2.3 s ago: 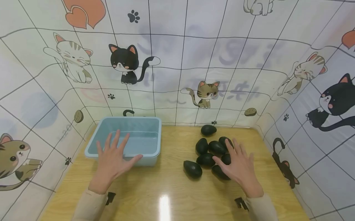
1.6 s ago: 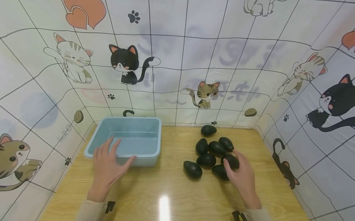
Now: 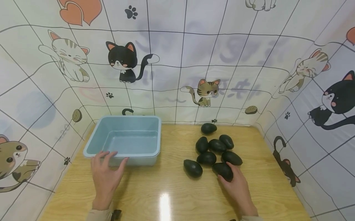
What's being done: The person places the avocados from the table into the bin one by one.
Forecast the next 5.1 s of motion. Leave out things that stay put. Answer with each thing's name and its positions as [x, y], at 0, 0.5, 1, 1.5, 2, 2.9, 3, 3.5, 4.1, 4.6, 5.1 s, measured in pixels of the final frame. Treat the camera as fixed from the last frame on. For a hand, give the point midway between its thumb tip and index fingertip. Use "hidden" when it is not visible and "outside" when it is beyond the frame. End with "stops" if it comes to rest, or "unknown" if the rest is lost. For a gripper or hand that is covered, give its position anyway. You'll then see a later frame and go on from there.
dark green avocado: [223, 171] [222, 171] [223, 169] [225, 166] [225, 161] [220, 156] [220, 156] [219, 155] [218, 155] [216, 154] [214, 153]
right hand: [226, 169] [225, 169] [226, 168] [227, 164] [226, 160] [222, 155] [222, 154] [221, 153] [220, 152] [218, 152] [216, 151]

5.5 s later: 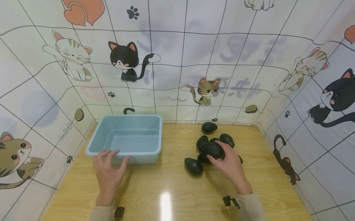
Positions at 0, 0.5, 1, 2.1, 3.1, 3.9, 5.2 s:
dark green avocado: [212, 150] [210, 150] [208, 150] [199, 149] [195, 147] [193, 146] [191, 144]
right hand: [214, 149] [212, 148] [209, 148] [199, 147] [196, 146] [194, 145] [191, 143]

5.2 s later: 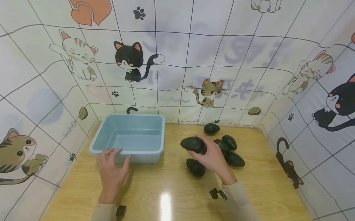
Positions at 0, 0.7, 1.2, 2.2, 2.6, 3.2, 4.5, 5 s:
dark green avocado: [194, 145] [190, 143] [189, 142] [187, 138] [184, 136] [182, 134] [174, 131] [170, 131]
right hand: [194, 144] [191, 142] [189, 141] [188, 137] [186, 135] [183, 134] [176, 131] [171, 131]

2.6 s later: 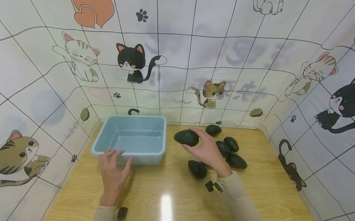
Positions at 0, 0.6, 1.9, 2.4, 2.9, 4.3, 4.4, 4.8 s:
dark green avocado: [186, 138] [184, 136] [176, 133] [172, 133] [168, 132] [160, 133] [159, 134] [156, 134]
right hand: [188, 137] [185, 135] [178, 132] [173, 132] [168, 132] [160, 133] [159, 134] [157, 134]

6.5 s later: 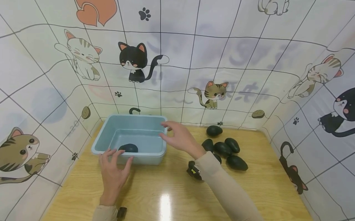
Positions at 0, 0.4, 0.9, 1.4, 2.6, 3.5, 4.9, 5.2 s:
right hand: [162, 130] [168, 129] [171, 131] [171, 132] [176, 139] [178, 144] [183, 153] [186, 155]

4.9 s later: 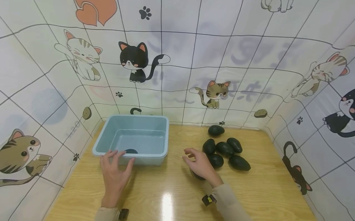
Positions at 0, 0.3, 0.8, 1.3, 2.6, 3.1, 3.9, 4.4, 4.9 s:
dark green avocado: [197, 174] [197, 174] [197, 174] [198, 169] [202, 171] [203, 171] [204, 168] [206, 167] [206, 164]
right hand: [185, 154] [188, 156] [191, 160] [192, 165] [200, 170] [201, 171] [202, 168] [203, 166] [203, 163]

